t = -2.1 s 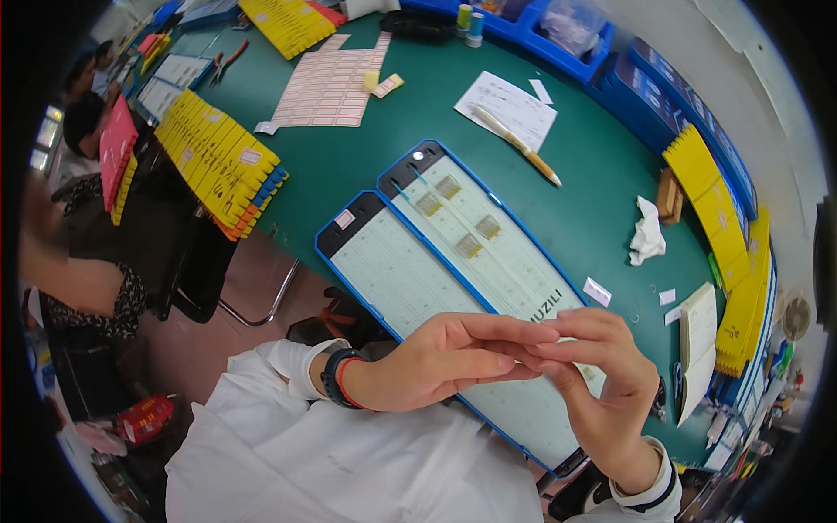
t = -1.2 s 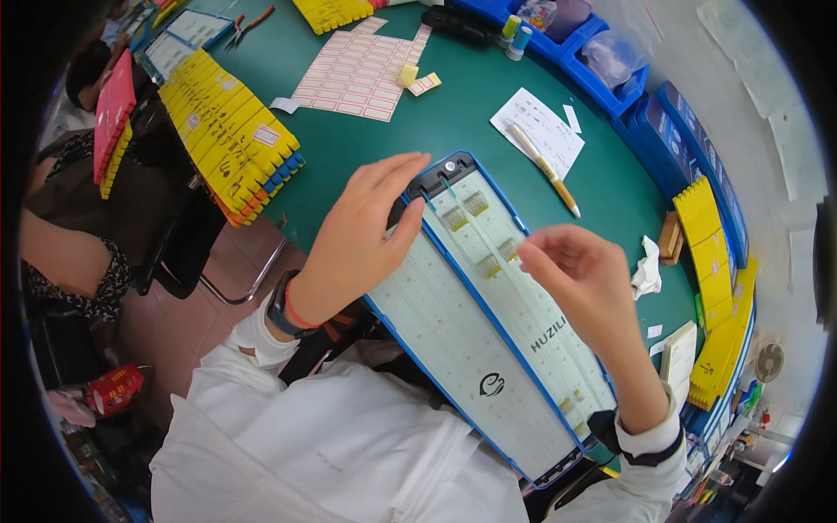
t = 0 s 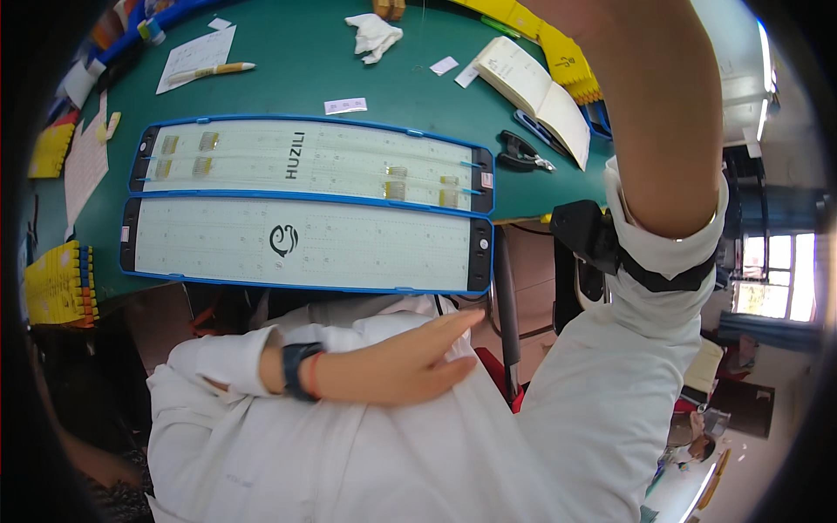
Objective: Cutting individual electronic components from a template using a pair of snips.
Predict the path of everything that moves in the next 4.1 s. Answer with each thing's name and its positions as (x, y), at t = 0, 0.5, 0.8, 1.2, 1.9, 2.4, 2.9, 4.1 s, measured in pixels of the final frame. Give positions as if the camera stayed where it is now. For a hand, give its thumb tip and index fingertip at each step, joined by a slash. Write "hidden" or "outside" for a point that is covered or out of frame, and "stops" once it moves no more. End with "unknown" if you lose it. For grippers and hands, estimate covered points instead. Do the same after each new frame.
left hand: (463, 368)/(474, 317) (455, 284)/(462, 244) (463, 240)/(476, 215) (465, 235)/(486, 215) (603, 282)/(603, 253) (592, 303)/(583, 279) (479, 261)/(482, 248) (215, 424)/(205, 410)

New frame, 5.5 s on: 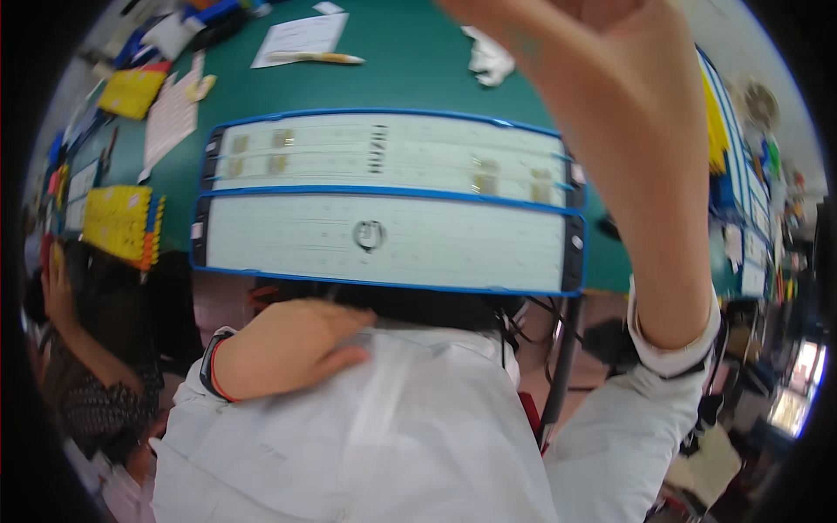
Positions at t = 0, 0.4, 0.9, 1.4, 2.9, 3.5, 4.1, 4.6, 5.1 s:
left hand: (359, 344)/(363, 310) (216, 180)/(194, 168) (243, 172)/(218, 144) (237, 177)/(219, 148) (229, 153)/(228, 145) (244, 157)/(238, 149) (241, 157)/(235, 148) stops
right hand: outside (290, 105)/(305, 92) (257, 141)/(265, 138) (254, 147)/(263, 143) (495, 193)/(499, 185) (506, 198)/(510, 191) (510, 204)/(509, 193) (505, 193)/(515, 190) (509, 193)/(515, 197)

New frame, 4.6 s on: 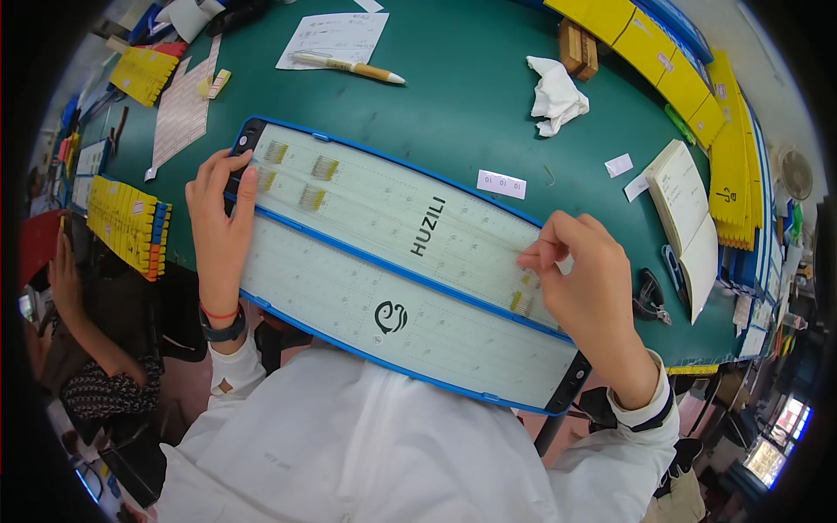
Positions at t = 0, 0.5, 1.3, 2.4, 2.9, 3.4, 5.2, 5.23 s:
black-handled snips: (650, 298) (650, 298) (650, 298) (650, 298) (650, 298) (632, 308) (591, 301) (591, 301)
left hand: (252, 172)/(245, 155) (249, 172)/(243, 156) (252, 173)/(242, 158) (500, 335)/(488, 245) (501, 348)/(516, 271) (488, 348)/(502, 273) unknown
right hand: (541, 256)/(553, 261) (545, 258)/(551, 266) (537, 265)/(560, 267) (555, 290)/(549, 273) (631, 314)/(655, 268) (667, 334)/(687, 285) (651, 282)/(642, 289) (650, 282)/(642, 289)

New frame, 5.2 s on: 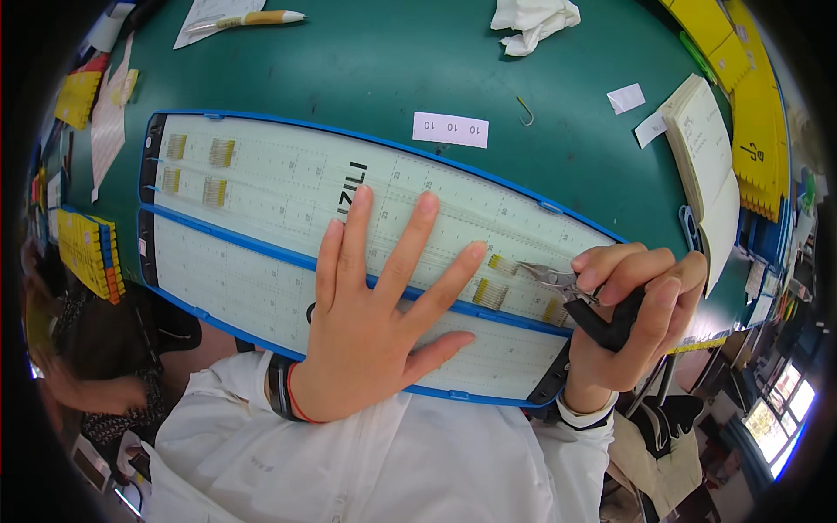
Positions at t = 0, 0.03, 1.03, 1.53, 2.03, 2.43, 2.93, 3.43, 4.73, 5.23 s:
black-handled snips: (588, 298) (589, 298) (592, 302) (586, 299) (584, 301) (670, 343) hidden hidden (669, 270) (623, 300)
right hand: (675, 288)/(660, 285) (675, 288)/(660, 285) (672, 288)/(661, 289) (669, 286)/(657, 287) (659, 285)/(653, 290) (709, 312)/(707, 324) (577, 145)/(578, 119) (642, 174)/(629, 132) (641, 276)/(683, 230) (688, 305)/(681, 279)

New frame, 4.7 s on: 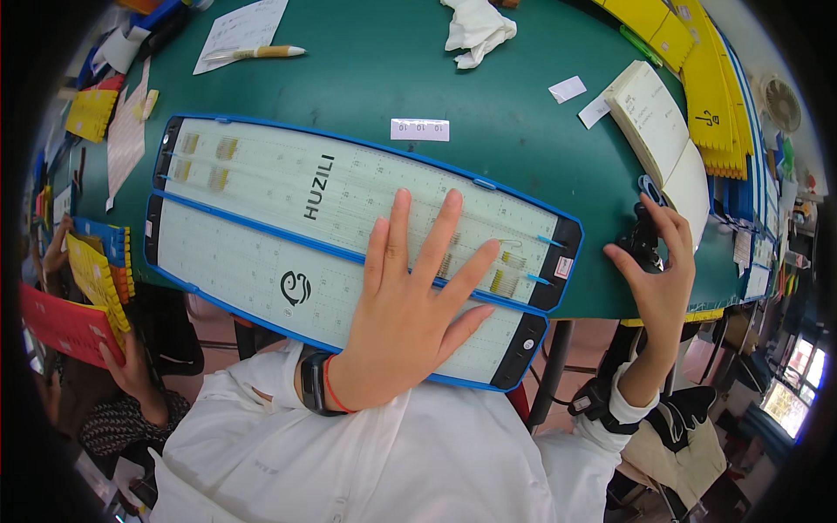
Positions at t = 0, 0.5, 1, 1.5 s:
black-handled snips: (640, 241) (590, 262) (585, 273) (587, 278)
right hand: (615, 252)/(646, 200) (654, 254)/(642, 233) (668, 257)/(636, 253) (672, 262)/(643, 262)

